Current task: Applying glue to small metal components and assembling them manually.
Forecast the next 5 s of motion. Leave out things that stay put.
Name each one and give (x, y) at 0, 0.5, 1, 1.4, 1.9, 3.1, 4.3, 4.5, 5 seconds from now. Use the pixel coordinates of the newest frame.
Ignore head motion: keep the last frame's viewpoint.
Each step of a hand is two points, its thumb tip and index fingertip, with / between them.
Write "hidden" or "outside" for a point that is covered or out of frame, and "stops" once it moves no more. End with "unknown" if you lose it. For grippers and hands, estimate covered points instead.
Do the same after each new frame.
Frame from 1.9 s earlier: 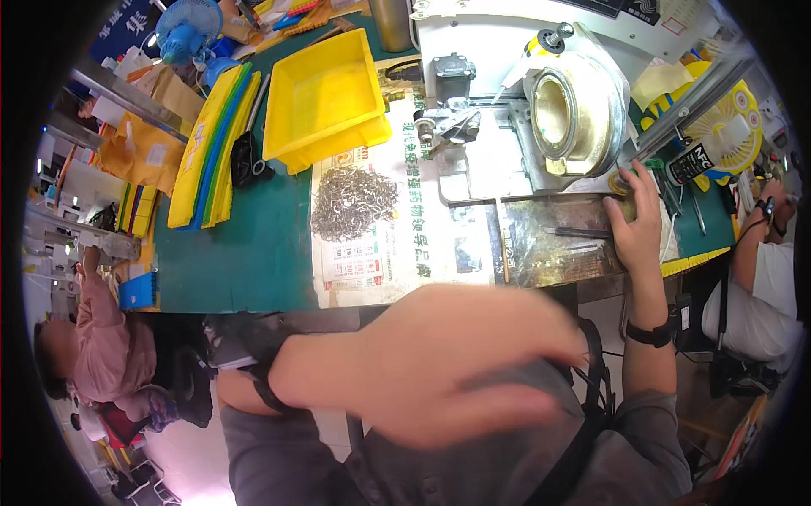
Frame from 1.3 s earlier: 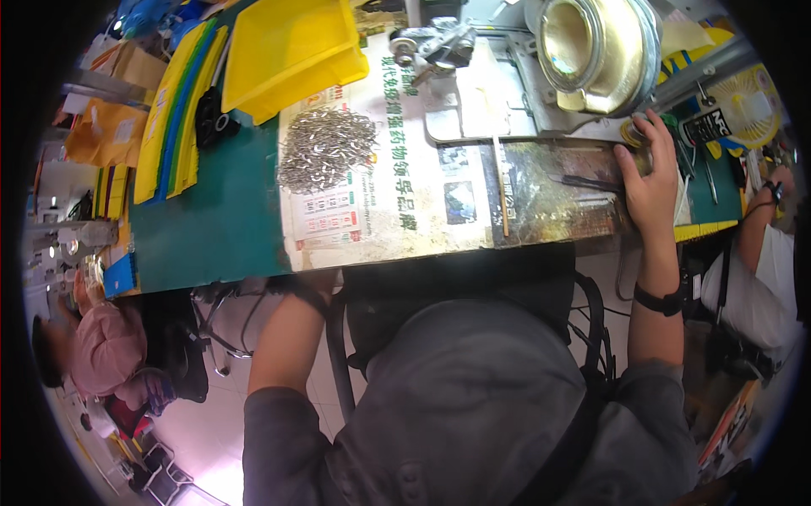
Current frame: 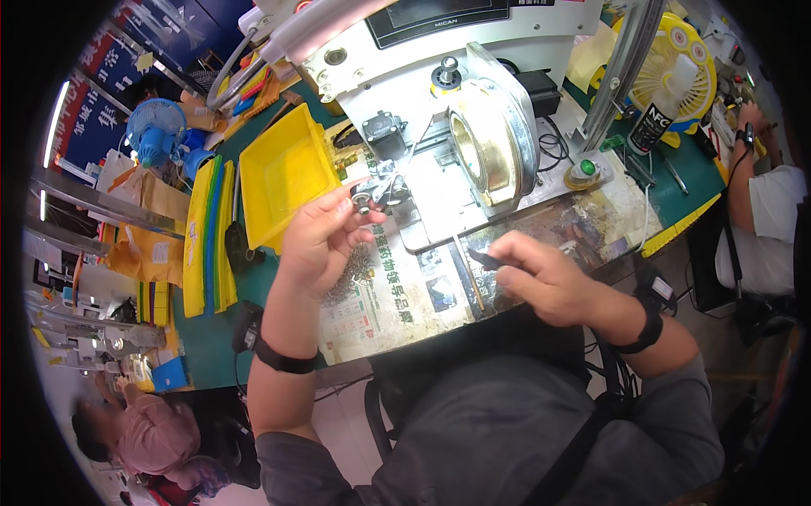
black tweezers: (483, 259) (417, 201) (407, 186) (409, 196) hidden (547, 232) stops
small metal hook with thin line: hidden hidden hidden (412, 221) (286, 203) (349, 224) (440, 252) (421, 258) (426, 257)
left hand: (344, 199)/(368, 182) (324, 174)/(334, 177) (365, 216)/(371, 217) (382, 225)/(384, 228) (277, 189)/(276, 188) (352, 234)/(344, 233) (434, 260)/(425, 259) (418, 252)/(412, 251) (424, 250)/(417, 249)
right hand: (497, 276)/(492, 267) (426, 218)/(417, 240) (422, 195)/(425, 229) (418, 216)/(423, 222) (446, 254)/(442, 265) (422, 202)/(418, 213) (450, 251)/(446, 245) (509, 250)/(509, 261) (675, 67)/(682, 79)

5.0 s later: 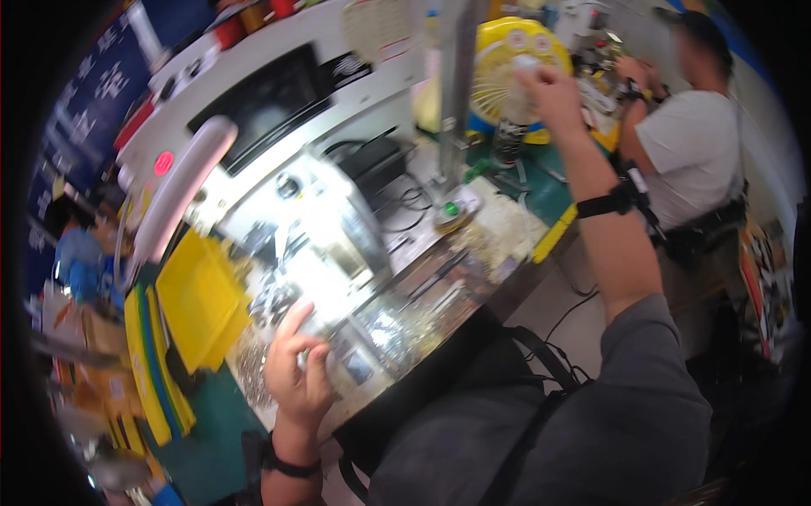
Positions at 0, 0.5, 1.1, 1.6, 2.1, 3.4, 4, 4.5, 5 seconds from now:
white glue bottle with green needle tip: (522, 81) (362, 293) (282, 319) (288, 316) (330, 293) (309, 367) (278, 374) (244, 366) (242, 358)
green lighter: (478, 170) hidden hidden hidden hidden (478, 168) (526, 197) (308, 297) (236, 261)
small metal hook with thin line: (327, 344) (336, 328) (338, 328) (339, 328) (339, 329) hidden hidden hidden hidden
left hand: (323, 339)/(318, 340) (333, 331)/(321, 331) (335, 330)/(321, 331) (336, 331)/(321, 332) (336, 333)/(322, 334) (278, 326)/(287, 331) (273, 327)/(282, 337) (249, 317)/(259, 323) (249, 314)/(263, 305)
right hand: (522, 69)/(533, 77) (450, 287)/(434, 220) (360, 315)/(362, 252) (360, 309)/(361, 248) (398, 275)/(393, 229) (466, 199)/(464, 196) (521, 217)/(513, 206) (310, 324)/(294, 303) (217, 301)/(225, 261)

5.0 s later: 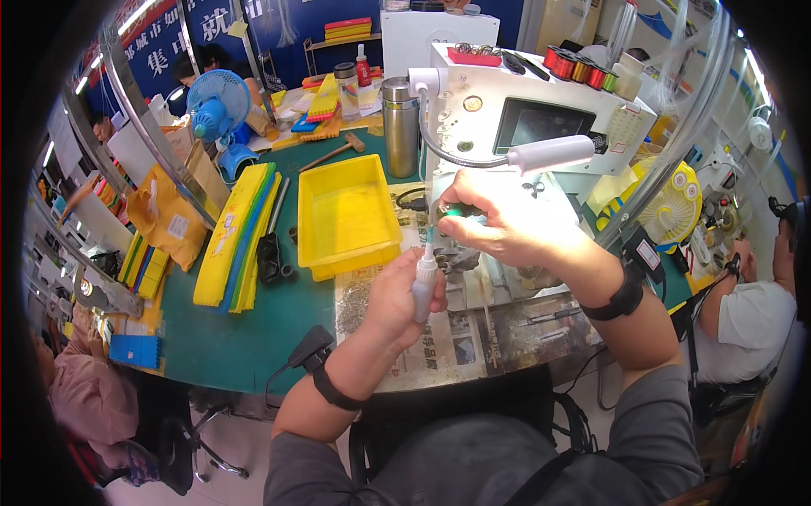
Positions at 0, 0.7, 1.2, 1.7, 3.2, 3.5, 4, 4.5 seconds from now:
white glue bottle with green needle tip: (423, 283) (425, 285) (424, 285) (424, 291) (590, 319) (596, 311) (587, 305) (530, 325)
green lighter: (456, 211) (458, 217) (471, 240) (618, 274) (606, 279) stops
left hand: (421, 255)/(437, 257) (422, 252)/(434, 259) (418, 253)/(434, 261) (415, 257)/(428, 266) (485, 315)/(478, 310) stops
right hand: (442, 228)/(449, 205) (445, 232)/(448, 207) (470, 263)/(473, 233) (619, 272)/(621, 272) (594, 324)/(585, 307) (592, 322)/(600, 296) (551, 320)/(569, 299) (507, 318)/(515, 304)

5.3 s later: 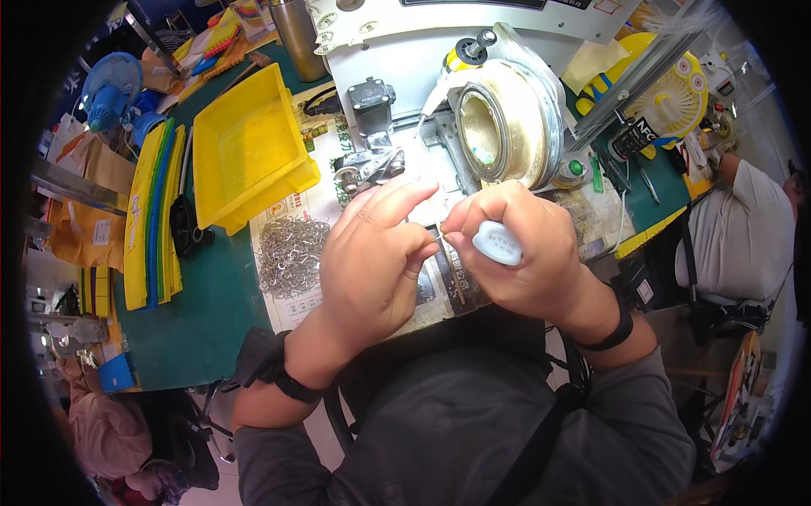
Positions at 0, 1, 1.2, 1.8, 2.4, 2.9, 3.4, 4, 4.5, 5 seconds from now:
white glue bottle with green needle tip: (495, 242) (577, 194) (565, 189) (561, 189) (673, 209) (706, 103) (675, 103) stops
dark metal utility knife: (617, 173) (617, 173) (617, 173) (617, 173) (617, 173) (617, 173) (617, 202) (578, 209) (599, 232) (561, 214)
small metal hook with thin line: (438, 239) (437, 231) (438, 232) (439, 233) (432, 238) (413, 231) (429, 232) (434, 237) (441, 239) (444, 240)
left hand: (434, 242)/(425, 234) (434, 233)/(421, 229) (434, 234)/(421, 228) (435, 235)/(422, 229) (420, 235)/(415, 236) (407, 226)/(397, 232) (417, 232)/(411, 234) (428, 237)/(416, 236) (433, 241)/(430, 231) (437, 243)/(430, 236)
right hand: (461, 244)/(465, 224) (597, 204)/(587, 157) (544, 178)/(566, 159) (529, 173)/(556, 162) (715, 194)/(697, 188) (714, 82)/(714, 96) (615, 194)/(616, 182) (585, 220)/(588, 213) (608, 216)/(589, 205) (568, 224)/(549, 192)

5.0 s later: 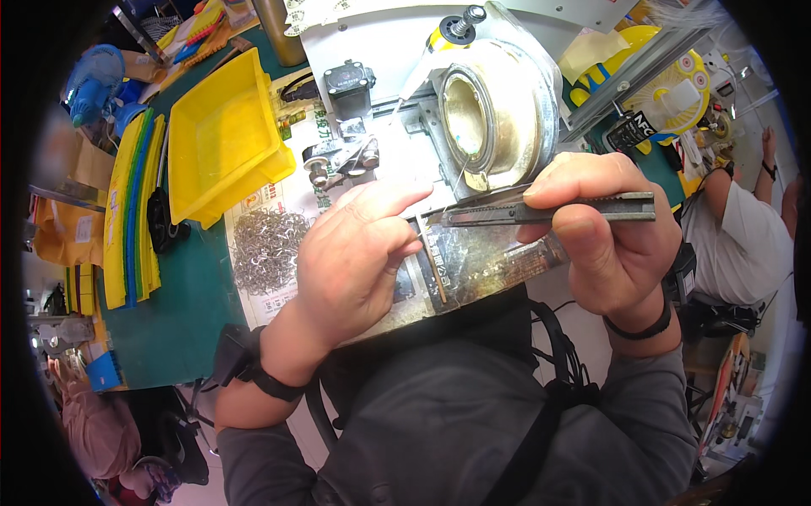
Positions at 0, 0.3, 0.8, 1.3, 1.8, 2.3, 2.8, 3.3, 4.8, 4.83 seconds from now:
dark metal utility knife: (553, 211) (548, 216) (588, 215) (602, 191) (609, 177) (614, 168) stops
small metal hook with thin line: (422, 237) (423, 237) (428, 255) (394, 251) (359, 247) (340, 236) (310, 257) (293, 271) (418, 298) (419, 296)
left hand: (414, 240)/(407, 233) (421, 240)/(408, 232) (421, 257)/(416, 244) (403, 245)/(396, 237) (360, 245)/(343, 239) (334, 237)/(323, 232) (301, 262)/(296, 243) (274, 277)/(279, 259) (409, 302)/(393, 298) (409, 301)/(393, 299)
right hand: (561, 228)/(540, 188) (558, 229)/(538, 190) (640, 215)/(612, 193) (637, 161)/(630, 142) (683, 146)/(671, 153) (665, 203)/(656, 221) (643, 199)/(637, 215) (693, 185)/(688, 190) (458, 293)/(454, 280) (456, 290)/(455, 279)

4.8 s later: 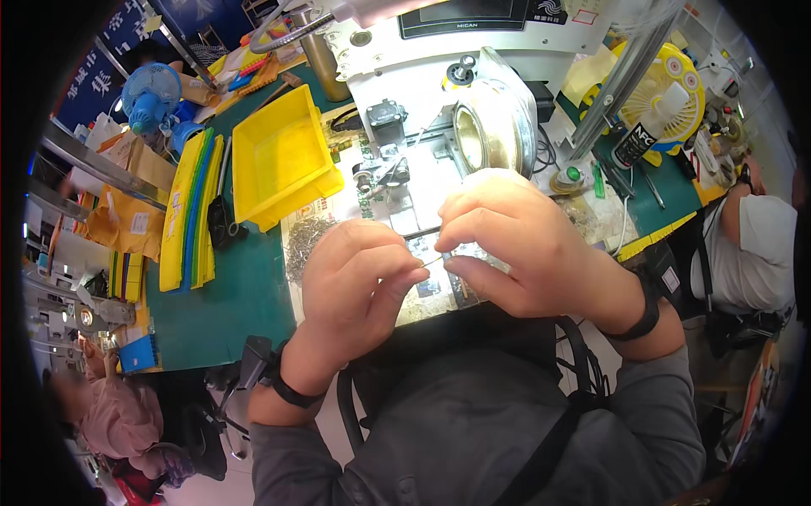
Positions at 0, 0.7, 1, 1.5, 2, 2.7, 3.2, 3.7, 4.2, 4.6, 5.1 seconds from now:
small metal hook with thin line: (432, 262) (434, 240) (433, 243) (424, 239) (427, 233) (421, 120) hidden hidden hidden hidden hidden
left hand: (426, 270)/(412, 262) (422, 251)/(416, 246) (427, 252)/(423, 247) (414, 250)/(408, 246) (422, 247)/(413, 247) (388, 153)/(377, 154) (394, 278)/(387, 232) outside outside outside/(676, 492) (656, 499)/(662, 481)
right hand: (462, 261)/(456, 245) (465, 240)/(461, 228) (452, 237)/(452, 223) (497, 194)/(501, 185) (439, 235)/(438, 217) (450, 141)/(441, 116) unknown

